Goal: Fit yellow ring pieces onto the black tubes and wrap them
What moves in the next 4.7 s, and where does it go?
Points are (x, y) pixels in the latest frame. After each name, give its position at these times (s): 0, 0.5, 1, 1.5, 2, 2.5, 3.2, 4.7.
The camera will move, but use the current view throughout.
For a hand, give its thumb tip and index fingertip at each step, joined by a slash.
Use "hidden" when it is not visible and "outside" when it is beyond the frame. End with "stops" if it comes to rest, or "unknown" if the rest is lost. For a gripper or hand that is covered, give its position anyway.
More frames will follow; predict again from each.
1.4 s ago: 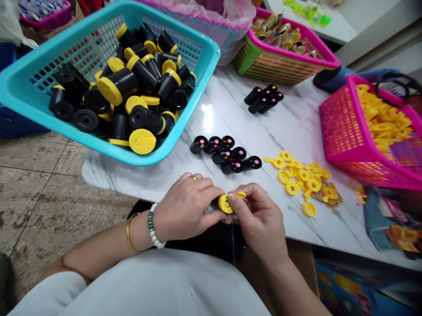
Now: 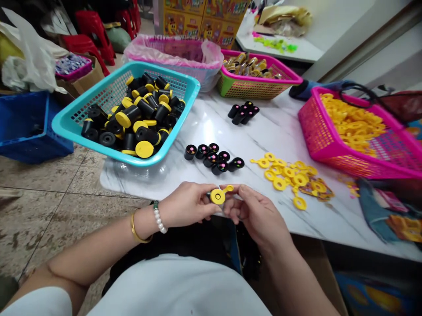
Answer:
black tube: (212, 196) (214, 199) (220, 203) (195, 206) (174, 182) hidden hidden hidden
yellow ring piece: (218, 197) (219, 197) (212, 195) (192, 194) (164, 180) hidden hidden hidden
black tube: (236, 164) (236, 164) (236, 164) (236, 164) (236, 164) (236, 164) (240, 185) (203, 191)
yellow ring piece: (299, 203) (299, 203) (303, 202) (283, 192) (273, 194) (262, 195) (256, 190) (215, 194)
left hand: (219, 210)/(230, 198) (226, 207)/(227, 199) (215, 204)/(219, 189) (212, 213)/(208, 184) (200, 191)/(161, 178) (141, 111)/(127, 97) (224, 205)/(222, 184) (216, 191)/(214, 196)
right hand: (237, 184)/(225, 190) (214, 192)/(222, 191) (295, 196)/(300, 193) (286, 197)/(284, 188) unknown

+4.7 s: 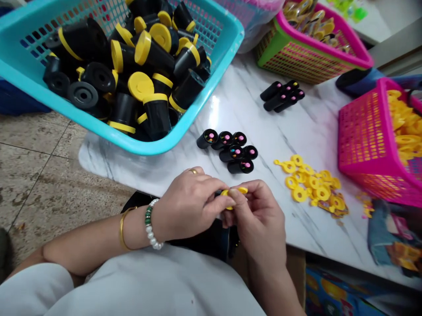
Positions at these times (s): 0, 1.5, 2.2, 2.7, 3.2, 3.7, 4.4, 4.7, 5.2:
black tube: (241, 166) (241, 166) (241, 166) (241, 166) (223, 183) (226, 188) (221, 190) stops
yellow ring piece: hidden hidden hidden (291, 203) (286, 208) (268, 204) (241, 197) (227, 193) (228, 192)
yellow ring piece: hidden hidden hidden (279, 183) (277, 180) (266, 179) (265, 176) stops
left hand: (236, 201)/(228, 203) (222, 203)/(224, 193) unknown
right hand: (231, 187)/(236, 195) (226, 192)/(231, 195) (323, 195)/(315, 190) (270, 184)/(276, 170) (265, 190)/(262, 182) (276, 189)/(281, 189) (250, 196)/(248, 196) (232, 182)/(238, 188) (231, 179)/(237, 184)

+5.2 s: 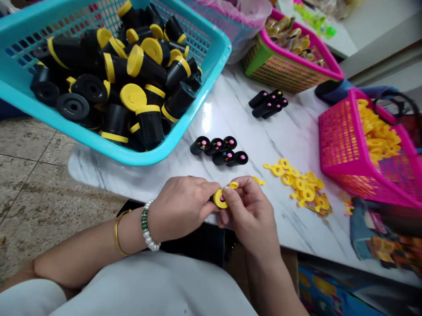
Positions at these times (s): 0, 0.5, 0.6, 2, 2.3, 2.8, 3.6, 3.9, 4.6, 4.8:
black tube: (200, 145) (200, 145) (200, 145) (200, 145) (200, 145) (204, 196) (207, 205) stops
yellow ring piece: (256, 181) (256, 181) (256, 181) (249, 184) (223, 204) (210, 217) (217, 214) (213, 206) stops
left hand: (212, 200)/(215, 203) (223, 191)/(217, 205) (222, 193)/(218, 204) (226, 171)/(242, 96) (210, 163)/(210, 119) (205, 201)/(208, 191) (207, 209)/(205, 200) (209, 207)/(205, 201) (213, 209)/(201, 204) (214, 208)/(200, 205)
right hand: (224, 186)/(230, 191) (224, 184)/(228, 188) (223, 185)/(227, 188) (244, 200)/(257, 185) (213, 225)/(233, 205) (217, 226)/(213, 216) (221, 220)/(220, 199) (215, 208)/(219, 203) (219, 208)/(218, 203) (218, 204)/(217, 202)

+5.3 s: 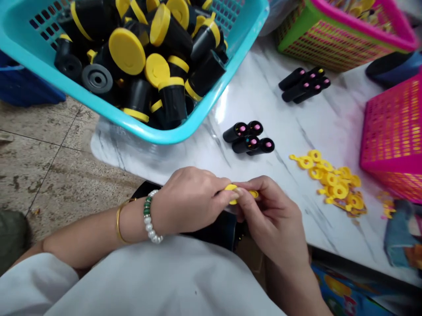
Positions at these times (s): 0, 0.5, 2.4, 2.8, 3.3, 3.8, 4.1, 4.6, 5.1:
black tube: (235, 133) (235, 133) (235, 133) (235, 133) (235, 136) (221, 171) (225, 183) (222, 183) (230, 185)
yellow ring piece: hidden hidden (300, 170) (273, 190) (261, 196) (255, 199) (238, 197) (246, 209) (249, 191)
yellow ring piece: hidden hidden (289, 152) (264, 168) stops
left hand: (233, 191)/(224, 201) (238, 205)/(239, 187) unknown
right hand: (236, 191)/(238, 195) (256, 192)/(246, 180) (277, 176)/(291, 158) (238, 205)/(268, 182) (232, 217)/(258, 193) (243, 208)/(257, 194) (250, 204)/(250, 198) (245, 208)/(244, 207) (243, 191)/(245, 184)

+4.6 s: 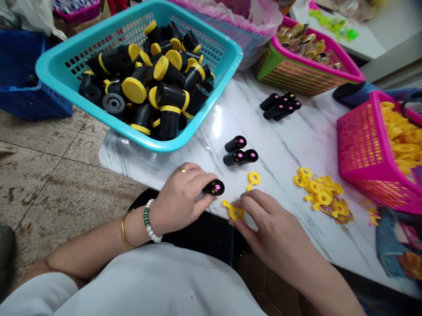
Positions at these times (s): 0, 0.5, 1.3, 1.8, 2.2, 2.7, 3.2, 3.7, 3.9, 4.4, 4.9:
black tube: (214, 188) (221, 190) (217, 191) (217, 193) (217, 191) (217, 195) (217, 195) (219, 200) (217, 195) (221, 198) (222, 198)
yellow ring piece: (236, 212) (238, 194) (222, 191) (221, 193) (222, 192) (221, 191) (224, 191) (225, 195) (225, 198) (225, 199) (225, 204)
left hand: (213, 190)/(220, 182) (219, 195)/(222, 186) (221, 194)/(217, 190) (222, 195)/(215, 192) (222, 195)/(214, 192) (227, 200)/(225, 194) (226, 188)/(221, 207) (225, 195)/(231, 206) (224, 206)/(229, 205) (221, 204)/(220, 198) (221, 205)/(222, 202)
right hand: (236, 212)/(236, 211) (234, 196)/(236, 189) (228, 182)/(232, 189) (227, 183)/(229, 188) (227, 184)/(230, 189) (226, 183)/(228, 189) (228, 185)/(224, 186) (226, 193)/(229, 186) (225, 192)/(226, 187) (227, 196)/(230, 194) (223, 199)/(233, 194)

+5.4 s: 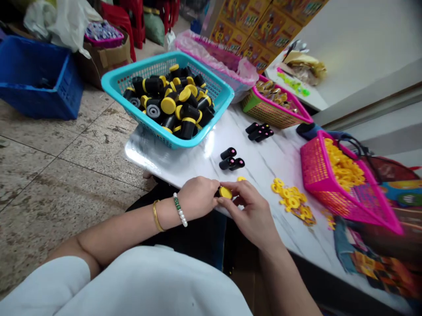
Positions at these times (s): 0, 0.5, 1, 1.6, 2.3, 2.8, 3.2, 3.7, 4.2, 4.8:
black tube: (227, 163) (227, 163) (227, 163) (227, 163) (227, 163) (223, 182) (222, 186) (222, 188) (222, 187) (222, 182)
yellow ring piece: hidden hidden hidden hidden (280, 174) (257, 193) (233, 187) (229, 187) stops
left hand: (222, 199)/(217, 194) (222, 201)/(217, 195) (229, 198)/(218, 193) (204, 98)/(210, 76) (235, 173)/(228, 159) (224, 185)/(226, 177) (228, 190)/(225, 183) (226, 192)/(222, 188) (225, 190)/(221, 189) (228, 179)/(227, 184)
right hand: (220, 198)/(221, 188) (221, 197)/(223, 184) (236, 197)/(226, 185) (281, 190)/(275, 183) (278, 170)/(273, 170) (254, 193)/(254, 189) (236, 187)/(232, 181) (228, 183)/(227, 183) (228, 182)/(227, 183) (230, 180)/(229, 185)

